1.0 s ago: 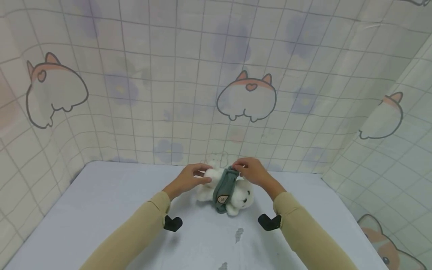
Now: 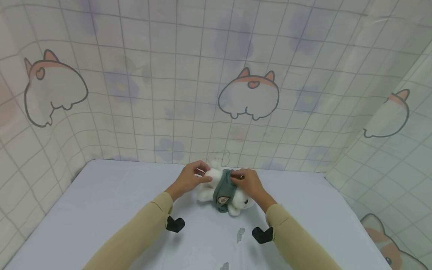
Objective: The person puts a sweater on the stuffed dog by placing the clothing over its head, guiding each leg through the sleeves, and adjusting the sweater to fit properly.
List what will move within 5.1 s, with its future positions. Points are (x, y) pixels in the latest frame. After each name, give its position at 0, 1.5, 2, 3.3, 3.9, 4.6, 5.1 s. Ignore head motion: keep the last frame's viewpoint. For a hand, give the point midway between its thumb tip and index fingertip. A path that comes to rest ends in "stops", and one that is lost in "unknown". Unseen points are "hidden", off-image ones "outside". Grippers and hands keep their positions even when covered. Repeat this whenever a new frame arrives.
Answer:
left hand: (210, 174) (225, 173) (221, 171) (211, 174) (209, 175) (202, 181) (202, 181)
right hand: (229, 175) (227, 179) (227, 178) (231, 173) (229, 175) (221, 180) (221, 180)

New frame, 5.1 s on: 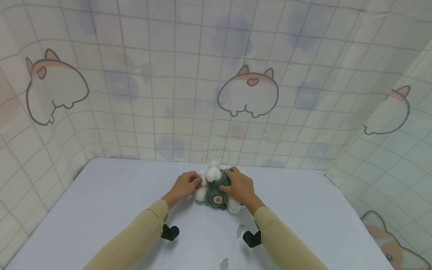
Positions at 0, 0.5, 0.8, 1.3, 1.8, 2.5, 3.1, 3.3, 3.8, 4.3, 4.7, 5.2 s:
white stuffed dog: (222, 191) (223, 191) (223, 191) (223, 191) (223, 191) (224, 191) (223, 190) (223, 190) (225, 189) (223, 186) (226, 184) (231, 189)
small green sweater with badge: (218, 190) (218, 190) (218, 192) (218, 192) (218, 191) (220, 190) (219, 189) (219, 188) (219, 190) (219, 184) (221, 176) (237, 184)
left hand: (202, 178) (211, 166) (216, 170) (218, 173) (213, 167) (218, 178) (209, 174) (212, 176) (216, 169) (206, 165) (201, 160) (208, 166)
right hand: (221, 177) (221, 177) (221, 177) (222, 178) (221, 178) (222, 177) (222, 177) (221, 177) (216, 170) (223, 160) (236, 158) (252, 186)

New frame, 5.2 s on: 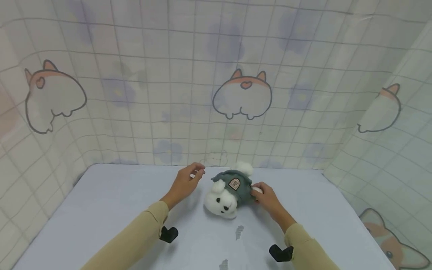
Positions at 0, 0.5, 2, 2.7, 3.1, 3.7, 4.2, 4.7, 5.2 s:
white stuffed dog: (229, 191) (225, 198) stops
small green sweater with badge: (235, 186) (231, 196) (235, 196) (235, 195) (234, 199) (234, 199) (230, 198) (233, 197) (231, 195)
left hand: (205, 168) (214, 175) (231, 181) (230, 179) (232, 173) (228, 173) (237, 173) (238, 176) (235, 173)
right hand: (249, 187) (242, 203) (240, 185) (234, 175) (240, 181) (237, 179) (236, 181) (243, 176) (238, 173)

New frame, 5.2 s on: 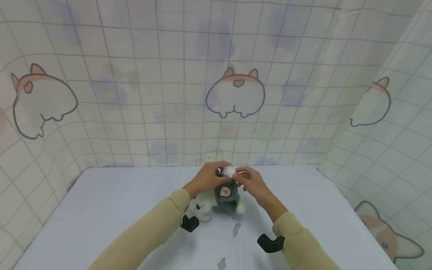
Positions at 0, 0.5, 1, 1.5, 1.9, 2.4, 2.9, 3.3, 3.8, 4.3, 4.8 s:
white stuffed dog: (217, 197) (217, 196) (219, 195) (219, 193) (223, 191) (223, 192) (222, 192) (220, 193) (220, 193) (222, 188) (224, 177)
small green sweater with badge: (227, 194) (225, 193) (225, 192) (221, 191) (220, 185) (221, 185) (216, 186) (213, 189) (212, 188) (218, 184) (223, 178)
left hand: (230, 172) (228, 170) (212, 178) (205, 175) (209, 173) (221, 197) (219, 203) (207, 192) (210, 192) (211, 187) (209, 173)
right hand: (233, 172) (231, 172) (224, 173) (228, 177) (228, 176) (229, 178) (224, 180) (229, 177) (227, 182) (226, 178) (230, 172)

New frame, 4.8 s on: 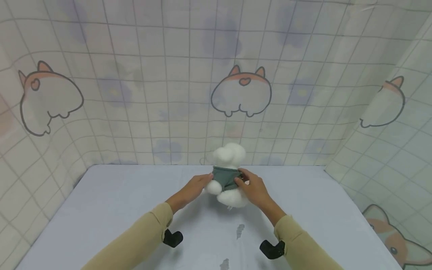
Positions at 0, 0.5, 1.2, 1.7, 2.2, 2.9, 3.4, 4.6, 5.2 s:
white stuffed dog: (228, 177) (224, 180) (222, 182) (222, 181) (222, 180) (221, 184) (221, 180) stops
small green sweater with badge: (227, 178) (223, 186) (221, 187) (222, 184) (221, 183) (220, 190) (221, 186) stops
left hand: (213, 173) (212, 177) (206, 175) (211, 183) (210, 187) (205, 199) (212, 199) (211, 186) (210, 189)
right hand: (235, 172) (231, 178) (230, 186) (229, 189) (229, 189) (231, 201) (225, 198) (228, 185) (226, 184)

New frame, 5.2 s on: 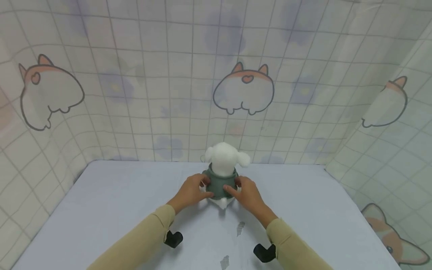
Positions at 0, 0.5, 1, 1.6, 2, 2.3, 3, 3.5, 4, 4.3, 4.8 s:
white stuffed dog: (222, 175) (222, 175) (223, 175) (231, 173) (233, 172) (238, 171) (240, 171) (238, 171) (236, 171) (235, 171) (226, 163)
small green sweater with badge: (221, 184) (220, 184) (222, 184) (228, 182) (232, 180) (234, 178) (239, 174) (238, 169) (236, 168) (235, 168) (225, 161)
left hand: (211, 186) (208, 177) (210, 179) (216, 177) (220, 177) (216, 172) (211, 164) (213, 166) (214, 166) (215, 167) (210, 164)
right hand: (227, 182) (227, 180) (225, 179) (232, 175) (237, 175) (241, 175) (243, 175) (241, 173) (240, 171) (239, 171) (238, 167)

